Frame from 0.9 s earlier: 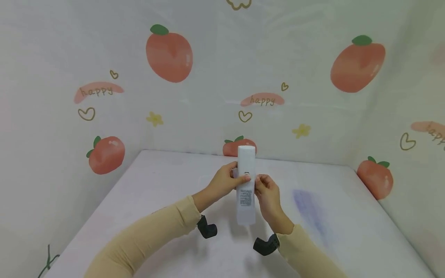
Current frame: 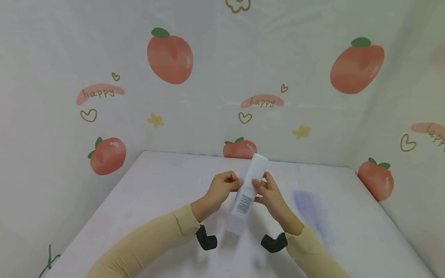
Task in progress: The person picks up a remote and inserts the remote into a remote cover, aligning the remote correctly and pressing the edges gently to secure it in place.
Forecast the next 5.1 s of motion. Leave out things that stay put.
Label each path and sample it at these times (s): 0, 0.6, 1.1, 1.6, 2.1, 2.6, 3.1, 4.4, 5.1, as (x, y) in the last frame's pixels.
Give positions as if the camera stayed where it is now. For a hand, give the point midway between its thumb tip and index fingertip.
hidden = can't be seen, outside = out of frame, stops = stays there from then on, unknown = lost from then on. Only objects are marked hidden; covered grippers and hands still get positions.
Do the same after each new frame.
left hand: (239, 184) (242, 176) (248, 179) (244, 175) (246, 186) (244, 185) (241, 189) (246, 185) (243, 184)

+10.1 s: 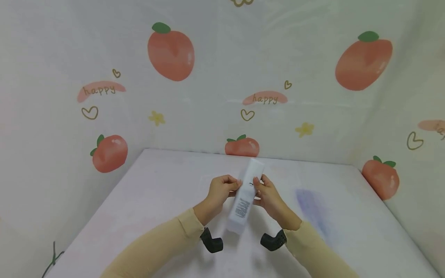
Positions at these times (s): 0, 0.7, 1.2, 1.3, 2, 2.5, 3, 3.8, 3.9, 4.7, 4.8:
white remote in translucent cover: (246, 195) (244, 198) (241, 188) (241, 188) (238, 191) (237, 187) (244, 194) (245, 201) (244, 202) (249, 196) (249, 197)
left hand: (239, 185) (240, 181) (239, 176) (237, 174) (240, 176) (237, 175) (239, 180) (239, 178) (238, 176) (244, 183) (245, 184)

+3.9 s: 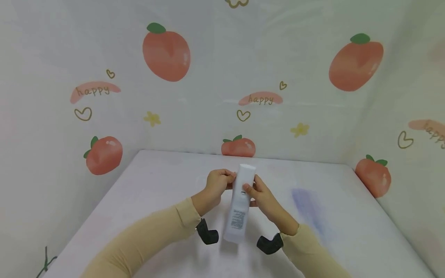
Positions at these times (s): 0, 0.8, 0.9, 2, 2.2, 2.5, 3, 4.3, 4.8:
white remote in translucent cover: (241, 202) (245, 196) (246, 197) (240, 192) (241, 194) (242, 203) (239, 199) (240, 194) (242, 189)
left hand: (235, 177) (241, 183) (242, 184) (240, 178) (242, 181) (243, 189) (240, 187) (235, 170) (238, 174)
right hand: (241, 182) (245, 176) (244, 176) (246, 180) (246, 177) (244, 178) (245, 176) (242, 176) (241, 170)

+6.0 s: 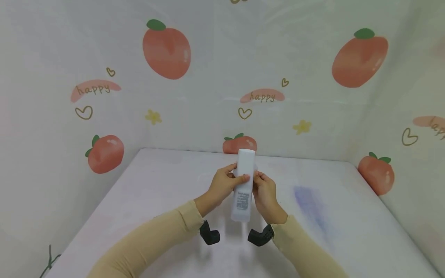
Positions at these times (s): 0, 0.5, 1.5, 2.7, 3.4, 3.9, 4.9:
white remote in translucent cover: (243, 185) (247, 196) (251, 195) (249, 198) (241, 192) stops
left hand: (244, 172) (248, 181) (242, 190) (240, 182) (242, 179) (242, 180) (243, 183)

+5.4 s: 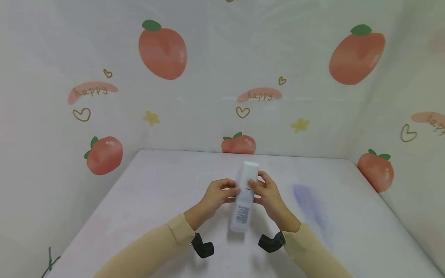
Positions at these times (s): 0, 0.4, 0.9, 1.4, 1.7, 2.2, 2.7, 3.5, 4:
left hand: (238, 189) (234, 185) (231, 175) (238, 181) (239, 182) (239, 178) (243, 181) (241, 186) (236, 188)

